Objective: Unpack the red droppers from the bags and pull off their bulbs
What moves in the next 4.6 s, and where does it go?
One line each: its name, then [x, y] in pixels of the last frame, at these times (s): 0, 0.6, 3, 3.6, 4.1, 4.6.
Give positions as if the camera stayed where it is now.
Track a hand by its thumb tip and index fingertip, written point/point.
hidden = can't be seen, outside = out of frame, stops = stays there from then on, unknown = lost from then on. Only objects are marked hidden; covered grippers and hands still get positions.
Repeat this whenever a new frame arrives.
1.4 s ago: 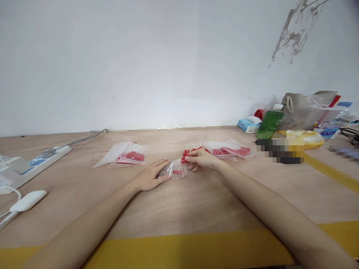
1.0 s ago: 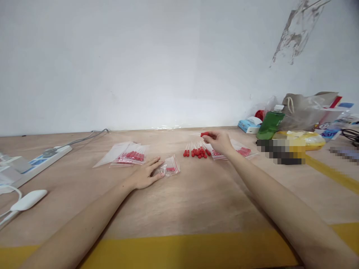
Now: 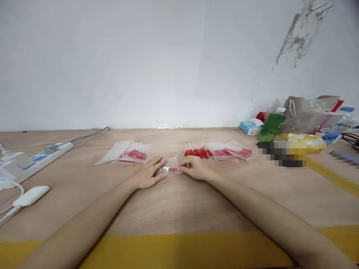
clear zip bag: [169, 168] [173, 171] [110, 154] [101, 160] stops
clear zip bag: [137, 152] [137, 152] [137, 152] [160, 156] [166, 158] [167, 158]
bunch of red-bulb droppers: [172, 170] [188, 155] hidden hidden hidden hidden
left hand: [167, 175]/[167, 160] [170, 177]/[171, 159] [130, 154]/[130, 147] [167, 163]/[168, 163] [175, 167]/[175, 168] [175, 166]/[174, 168]
right hand: [180, 168]/[178, 169] [194, 152]/[193, 154] [195, 157]/[195, 157] [189, 164]/[188, 163] [183, 166]/[178, 166] [180, 164]/[179, 167]

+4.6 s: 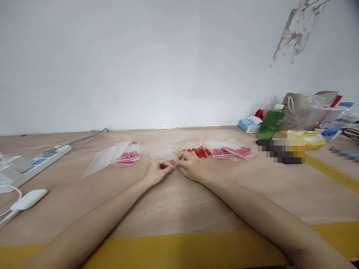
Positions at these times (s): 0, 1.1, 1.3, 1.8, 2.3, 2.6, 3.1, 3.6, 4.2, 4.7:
clear zip bag: [165, 158] [168, 171] [170, 173] [171, 171] [171, 173] [171, 171] [170, 170] [167, 169] stops
bunch of red-bulb droppers: hidden hidden hidden hidden hidden [171, 170] [173, 168] [184, 159] [181, 147] [178, 150]
left hand: [174, 166]/[173, 168] [165, 172]/[171, 166] [168, 178]/[171, 168] [170, 176]/[171, 164] [170, 181]/[170, 164] [171, 178]/[170, 163] [170, 178]/[170, 164] [166, 175]/[164, 162] stops
right hand: [179, 164]/[177, 167] [182, 168]/[182, 170] [182, 169]/[180, 167] [178, 172]/[178, 165] [179, 176]/[174, 170] [177, 170]/[173, 167] [175, 171]/[176, 165] [189, 156]/[191, 152] [180, 145]/[174, 144] [180, 155]/[177, 152]

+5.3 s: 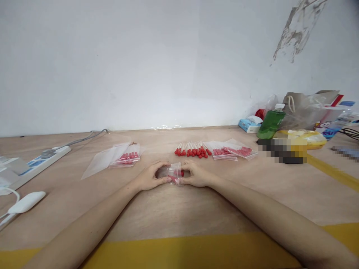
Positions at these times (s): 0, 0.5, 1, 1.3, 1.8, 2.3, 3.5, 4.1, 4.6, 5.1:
clear zip bag: [171, 173] [171, 173] [172, 174] [171, 174] [164, 182] [163, 179] [108, 159] stops
clear zip bag: [130, 152] [130, 152] [130, 152] [130, 152] [130, 152] [130, 152] [133, 152] [134, 151] [180, 170] [189, 168]
bunch of red-bulb droppers: [174, 176] [175, 173] [181, 168] [182, 163] [195, 135] [190, 147] hidden hidden hidden hidden
left hand: [170, 179]/[171, 165] [171, 179]/[173, 164] [171, 180]/[172, 165] [170, 180]/[174, 162] [171, 178]/[178, 165] [166, 165]/[169, 162] [135, 160]/[135, 158] [139, 156]/[142, 155] [163, 154]/[162, 156] [172, 168]/[171, 163]
right hand: [177, 183]/[174, 175] [180, 174]/[174, 173] [183, 174]/[178, 167] [187, 161]/[186, 159] [196, 137]/[194, 135] [187, 151]/[187, 151] [196, 167]/[194, 167] [196, 167]/[193, 168] [191, 166]/[189, 154] [195, 162]/[193, 159]

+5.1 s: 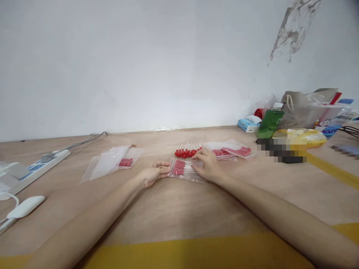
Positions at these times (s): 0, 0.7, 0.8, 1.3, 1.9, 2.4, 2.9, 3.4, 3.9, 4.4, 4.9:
clear zip bag: [187, 170] [188, 176] [187, 177] [187, 176] [188, 175] [188, 173] [190, 173] [190, 175] [186, 172] stops
bunch of red-bulb droppers: hidden hidden hidden hidden hidden [183, 169] [182, 171] [178, 172] [159, 163] [141, 143] [171, 150]
left hand: [171, 170]/[170, 165] [176, 172]/[177, 168] [177, 168]/[176, 169] [176, 168]/[169, 171] [171, 173]/[176, 171] [178, 168]/[182, 168] [182, 173]/[182, 171] [178, 174]/[179, 174] [157, 164]/[158, 160] [136, 143]/[138, 142] [171, 157]/[174, 154]
right hand: [193, 164]/[192, 160] [177, 167]/[172, 170] [177, 166]/[174, 169] [177, 165]/[174, 167] [194, 174]/[194, 168] [194, 174]/[193, 168] stops

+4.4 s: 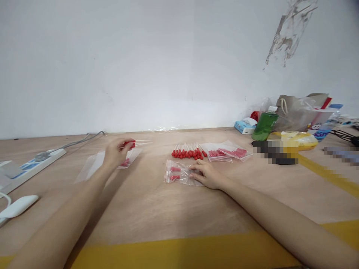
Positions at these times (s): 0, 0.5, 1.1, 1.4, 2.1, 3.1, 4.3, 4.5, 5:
clear zip bag: [182, 173] [181, 172] [181, 172] [183, 175] [184, 175] [181, 172] [178, 183] [171, 183] [108, 159]
bunch of red-bulb droppers: [137, 143] [168, 150] [170, 152] stops
bunch of red-bulb droppers: [178, 173] [178, 173] [178, 173] [178, 173] [176, 175] [162, 154] [165, 154] stops
left hand: [133, 143]/[135, 142] [168, 157]/[171, 154] [164, 160]/[164, 159] [172, 179]/[178, 170] [175, 180]/[179, 171] [165, 157]/[164, 148] [173, 176]/[171, 163] [166, 175]/[161, 175] [118, 158]/[114, 153]
right hand: [190, 176]/[188, 170] [191, 176]/[188, 170] [191, 175]/[188, 171] [191, 175]/[189, 174] [191, 175]/[189, 173] [192, 181]/[187, 170] [194, 195]/[181, 174] [192, 190]/[183, 171] [193, 183]/[185, 170]

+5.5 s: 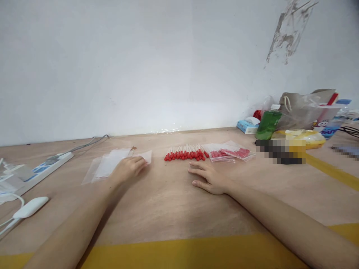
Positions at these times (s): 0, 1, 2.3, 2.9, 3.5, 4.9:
clear zip bag: [140, 159] [194, 183] [195, 188] [195, 189] [192, 184] [189, 177]
left hand: [145, 165]/[145, 167] [171, 169]/[173, 167] [184, 180]/[178, 169] [184, 181]/[180, 170] [181, 175]/[174, 168] [175, 176]/[184, 174]
right hand: [195, 184]/[188, 172] [195, 191]/[186, 175] [180, 175]/[178, 177] [182, 174]/[181, 177] [184, 172]/[178, 171] [195, 186]/[191, 175]

